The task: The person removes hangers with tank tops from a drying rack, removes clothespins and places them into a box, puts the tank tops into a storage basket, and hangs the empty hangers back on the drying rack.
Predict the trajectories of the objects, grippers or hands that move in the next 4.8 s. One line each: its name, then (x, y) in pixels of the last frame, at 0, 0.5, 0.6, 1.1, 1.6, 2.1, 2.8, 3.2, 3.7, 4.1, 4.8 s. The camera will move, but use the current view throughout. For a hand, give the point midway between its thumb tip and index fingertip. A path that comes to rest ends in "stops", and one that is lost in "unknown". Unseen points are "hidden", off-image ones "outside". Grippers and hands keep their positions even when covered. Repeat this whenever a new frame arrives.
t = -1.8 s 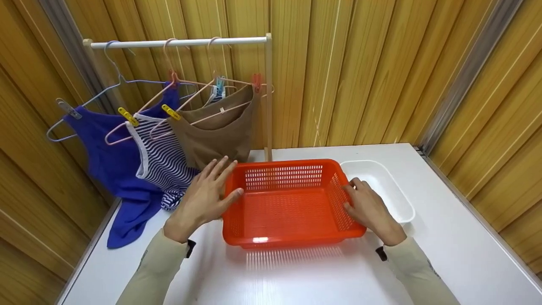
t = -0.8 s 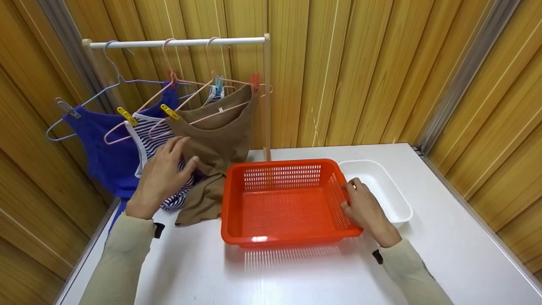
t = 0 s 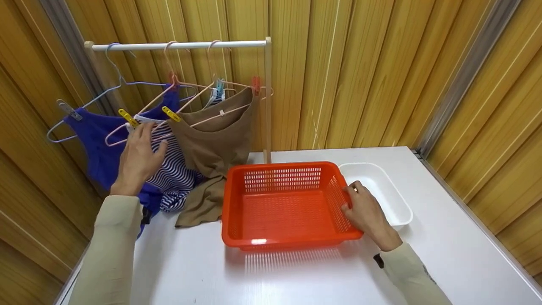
pink wire hanger: (213, 96) (213, 96) (213, 96) (218, 96) (220, 97) (217, 90) (208, 82) (201, 86) (196, 96) (212, 101) (251, 107)
brown tank top: (215, 150) (215, 150) (215, 150) (219, 148) (219, 148) (217, 146) (211, 144) (206, 147) (204, 153) (211, 158) (230, 159)
red clothespin: (257, 85) (257, 85) (257, 85) (257, 85) (255, 83) (254, 76) (247, 61) (242, 65) (241, 71) (260, 77) (302, 87)
yellow clothespin: (171, 114) (171, 114) (171, 114) (171, 114) (183, 119) (178, 116) (165, 117) (152, 129) (143, 143) (154, 146) (188, 145)
left hand: (164, 134) (170, 135) (172, 135) (191, 130) (195, 134) (190, 132) (179, 135) (169, 146) (163, 158) (170, 164) (201, 164)

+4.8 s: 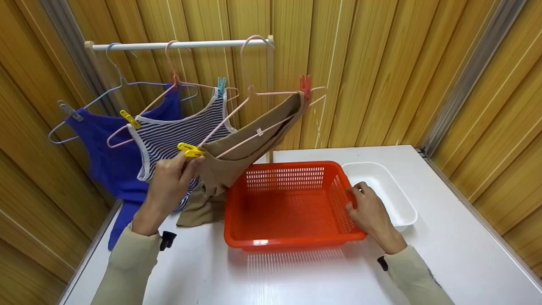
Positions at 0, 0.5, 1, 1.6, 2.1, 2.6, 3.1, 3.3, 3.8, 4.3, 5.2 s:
pink wire hanger: (253, 108) (274, 116) (296, 134) (301, 160) (309, 175) (299, 180) stops
brown tank top: (233, 163) (242, 169) (255, 179) (259, 182) (258, 184) stops
red clothespin: (306, 86) (325, 99) (343, 121) (348, 152) (353, 167) (343, 173) stops
yellow clothespin: (191, 150) (211, 154) (231, 164) (242, 182) (252, 194) (244, 198) stops
left hand: (203, 166) (221, 170) (241, 180) (251, 198) (260, 209) (252, 212) stops
right hand: (354, 199) (354, 199) (353, 199) (354, 199) (353, 198) (353, 199) (354, 197) (359, 187) (353, 167) (348, 169) (350, 172)

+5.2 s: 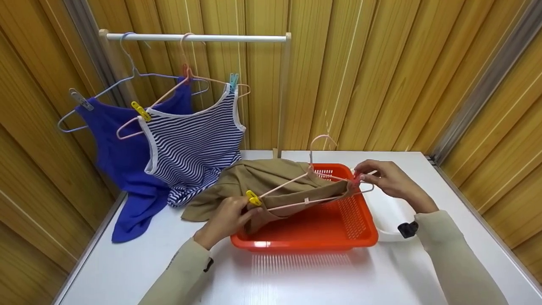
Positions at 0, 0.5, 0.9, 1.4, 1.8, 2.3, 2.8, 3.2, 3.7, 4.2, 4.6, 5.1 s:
brown tank top: (264, 186) (265, 185) (264, 185) (265, 185) (265, 185) (264, 185) (264, 185) (264, 186) (259, 182) (246, 179) stops
red clothespin: (356, 180) (359, 182) (366, 172) (387, 190) (388, 204) (381, 225) stops
right hand: (361, 177) (365, 183) (374, 173) (392, 190) (392, 203) (394, 197) (377, 184) (347, 185) (286, 188) (258, 193) (255, 197) (256, 203)

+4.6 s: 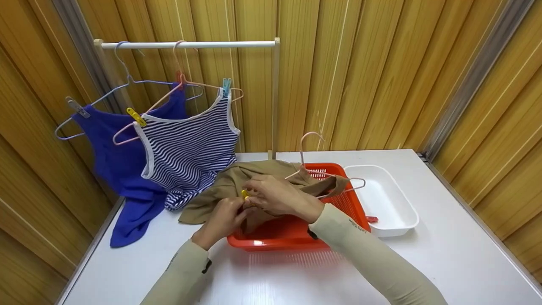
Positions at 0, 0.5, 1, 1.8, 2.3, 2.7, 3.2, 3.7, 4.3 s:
brown tank top: (239, 180) (237, 181) (238, 180) (257, 184) stops
yellow clothespin: (246, 196) (247, 200) (253, 202) (287, 173) (344, 168) (369, 176) (373, 196) (376, 203) (364, 211)
right hand: (249, 197) (251, 202) (254, 198) (289, 180) (345, 174) (371, 181) (376, 199) (381, 206) (366, 182)

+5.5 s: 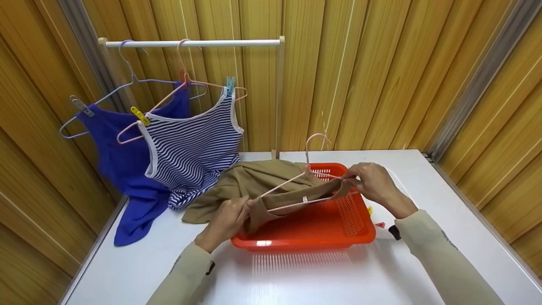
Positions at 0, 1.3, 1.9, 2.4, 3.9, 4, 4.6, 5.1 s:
brown tank top: (264, 186) (268, 185) (267, 185) (267, 186) (268, 186) (268, 186) (276, 188) (275, 188)
left hand: (254, 209) (255, 211) (255, 211) (254, 211) (250, 208) (253, 205) (279, 190) (270, 186)
right hand: (350, 183) (377, 184) (372, 188) (364, 183) (365, 185) (366, 185) (366, 192) (368, 191)

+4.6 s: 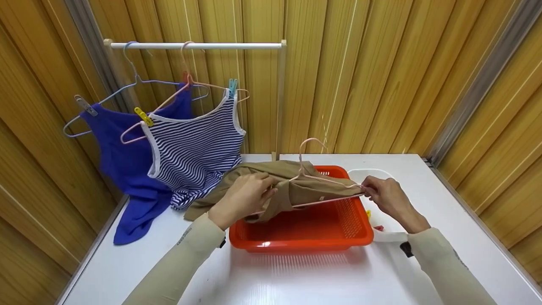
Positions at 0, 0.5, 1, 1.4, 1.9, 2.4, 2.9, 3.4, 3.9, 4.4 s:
pink wire hanger: (302, 185) (304, 184) (306, 182) (306, 182) (303, 182) (299, 182) (299, 182) (296, 175) (273, 159) (245, 144)
brown tank top: (276, 188) (275, 188) (266, 192) (261, 193) stops
left hand: (279, 190) (270, 186) (237, 189) (218, 200) (224, 214) (224, 193) (246, 200) (241, 194) (219, 182) (190, 170)
right hand: (366, 193) (369, 193) (372, 194) (372, 195) (369, 194) (365, 194) (365, 194) (363, 189) (358, 204) (358, 204)

